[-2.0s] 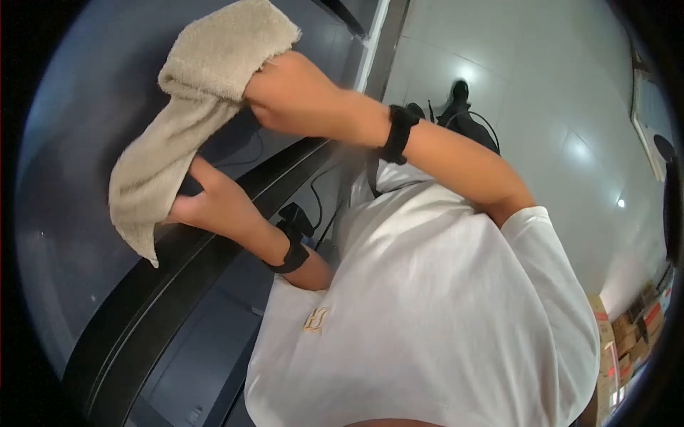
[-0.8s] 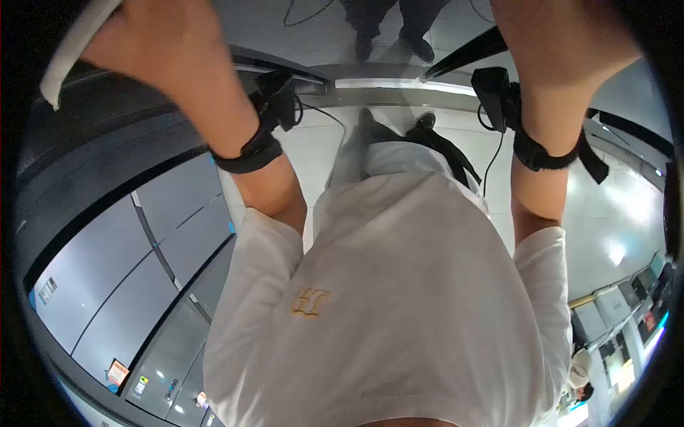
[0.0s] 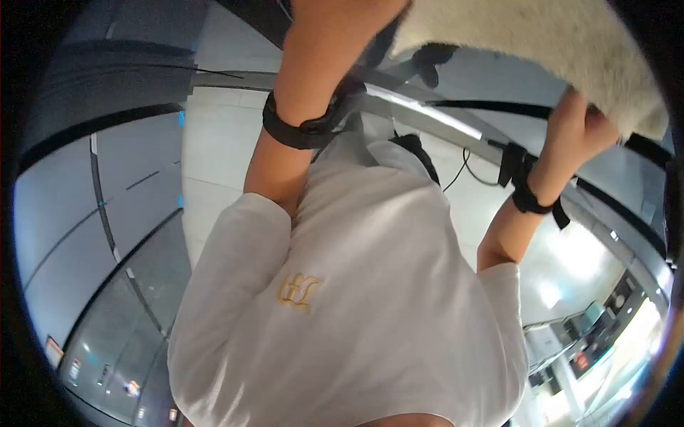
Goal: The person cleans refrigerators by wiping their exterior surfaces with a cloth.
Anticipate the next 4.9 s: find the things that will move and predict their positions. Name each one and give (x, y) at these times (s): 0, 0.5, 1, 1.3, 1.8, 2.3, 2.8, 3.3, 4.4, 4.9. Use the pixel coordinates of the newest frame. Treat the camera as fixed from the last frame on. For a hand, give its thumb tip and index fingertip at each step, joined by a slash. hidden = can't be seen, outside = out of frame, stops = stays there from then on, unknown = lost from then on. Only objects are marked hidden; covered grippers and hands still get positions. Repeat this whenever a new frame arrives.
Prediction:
beige cleaning cloth: (545, 37) outside outside outside outside (451, 13) (487, 48) (586, 111) (647, 126) (653, 160)
right hand: (580, 68)/(588, 67) (523, 52)/(548, 31) (529, 14)/outside (591, 32)/(605, 24) (487, 5)/outside (494, 34)/(535, 18) (485, 56)/(532, 44) (602, 132)/(619, 135) unknown

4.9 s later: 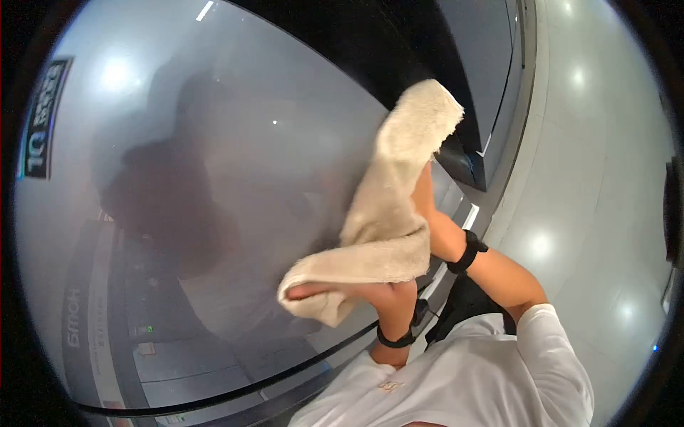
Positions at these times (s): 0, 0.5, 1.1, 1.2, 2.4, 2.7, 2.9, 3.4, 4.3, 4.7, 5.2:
beige cleaning cloth: (385, 213) (418, 179) (499, 4) outside outside hidden hidden hidden hidden hidden outside
left hand: (406, 256)/(335, 256) (457, 205)/(395, 194) (519, 26)/(505, 5) (520, 17)/(520, 3) outside unknown
right hand: (371, 207)/(364, 168) (413, 193)/(405, 164) (475, 5)/outside outside outside unknown

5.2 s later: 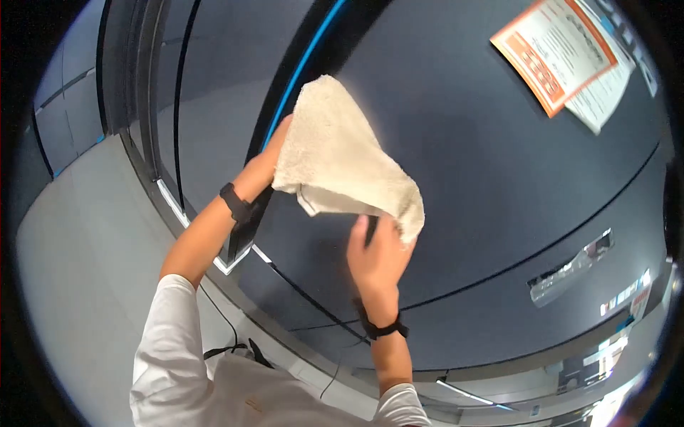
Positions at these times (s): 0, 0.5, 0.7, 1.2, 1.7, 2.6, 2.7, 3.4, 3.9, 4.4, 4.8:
beige cleaning cloth: (342, 160) (302, 173) (357, 195) (395, 273) (533, 298) (523, 340) (535, 339) (608, 300) (659, 264) hidden hidden
left hand: (320, 122)/(326, 114) (303, 161)/(300, 147) (342, 183)/(330, 136) (391, 277)/(399, 225) (514, 309)/(544, 249) (494, 377)/(509, 338) (495, 370)/(515, 330) (609, 319)/(643, 269) unknown
right hand: (365, 219)/(385, 201) (351, 224)/(360, 208) (416, 244)/(443, 238) (443, 310)/(463, 306) (540, 341)/(567, 335) (552, 338)/(557, 317) (565, 336)/(578, 316) (597, 297)/(596, 267) (660, 271)/(661, 240) unknown

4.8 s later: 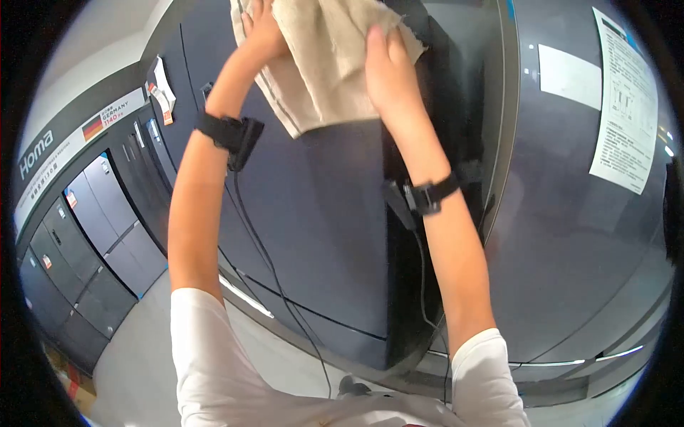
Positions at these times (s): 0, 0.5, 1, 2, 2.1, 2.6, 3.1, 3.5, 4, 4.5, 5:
beige cleaning cloth: (326, 59) (313, 66) (315, 62) (332, 143) (339, 178) (321, 218) (257, 228) (244, 258) (237, 263) (284, 268) (370, 327)
left hand: (301, 15)/outside (300, 40)/(277, 7) (305, 38)/(285, 3) (328, 120)/(309, 82) (336, 156)/(323, 124) (319, 208)/(304, 185) unknown
right hand: (371, 33)/(376, 31) (356, 63)/(383, 39) (352, 64)/(383, 38) (372, 169)/(388, 142) (372, 208)/(386, 187) (359, 233)/(379, 210) (276, 252)/(282, 246) (254, 276)/(255, 267) (238, 274)/(236, 263) (299, 271)/(308, 253) (396, 325)/(421, 319)

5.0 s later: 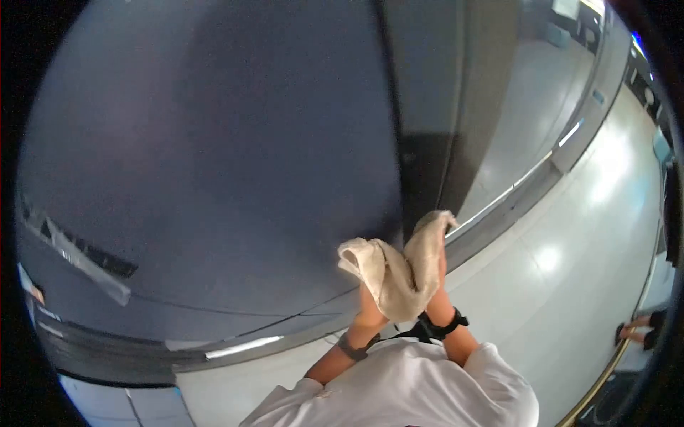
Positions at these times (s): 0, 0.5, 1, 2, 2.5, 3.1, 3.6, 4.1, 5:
beige cleaning cloth: (398, 275) (476, 206) (448, 210) (563, 190) hidden hidden hidden hidden hidden
left hand: (404, 293)/(383, 258) (472, 254)/(442, 218) (448, 233)/(431, 184) (541, 212)/(495, 127) unknown
right hand: (419, 251)/(434, 225) (490, 179)/(506, 149) (465, 190)/(494, 166) (594, 176)/(554, 138) unknown

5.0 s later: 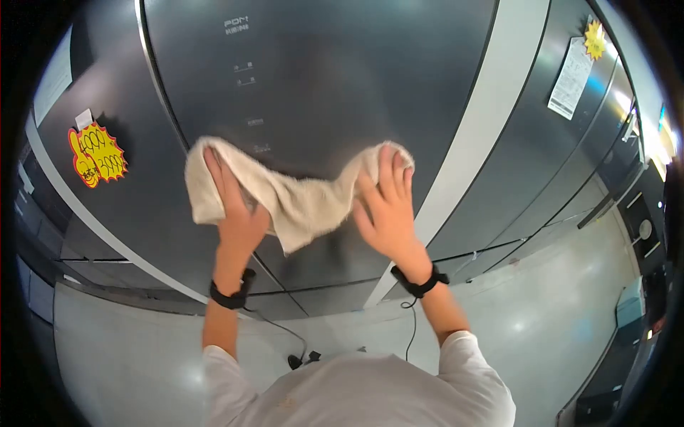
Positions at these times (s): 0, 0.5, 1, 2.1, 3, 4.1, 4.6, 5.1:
beige cleaning cloth: (299, 203) (251, 102) (250, 84) (129, 221) (184, 249) (317, 249) (435, 236) (495, 201)
left hand: (258, 191)/(219, 150) (214, 64)/(207, 3) (210, 28)/outside (110, 210)/(92, 199) (179, 252)/(140, 248) (309, 255)/(314, 229) (404, 210)/(390, 179) (487, 203)/(478, 176)
right hand: (363, 202)/(359, 164) (310, 95)/(302, 41) (253, 88)/(233, 21) (138, 220)/(119, 199) (219, 247)/(214, 227) (331, 264)/(349, 240) (471, 262)/(498, 244) (527, 207)/(540, 200)

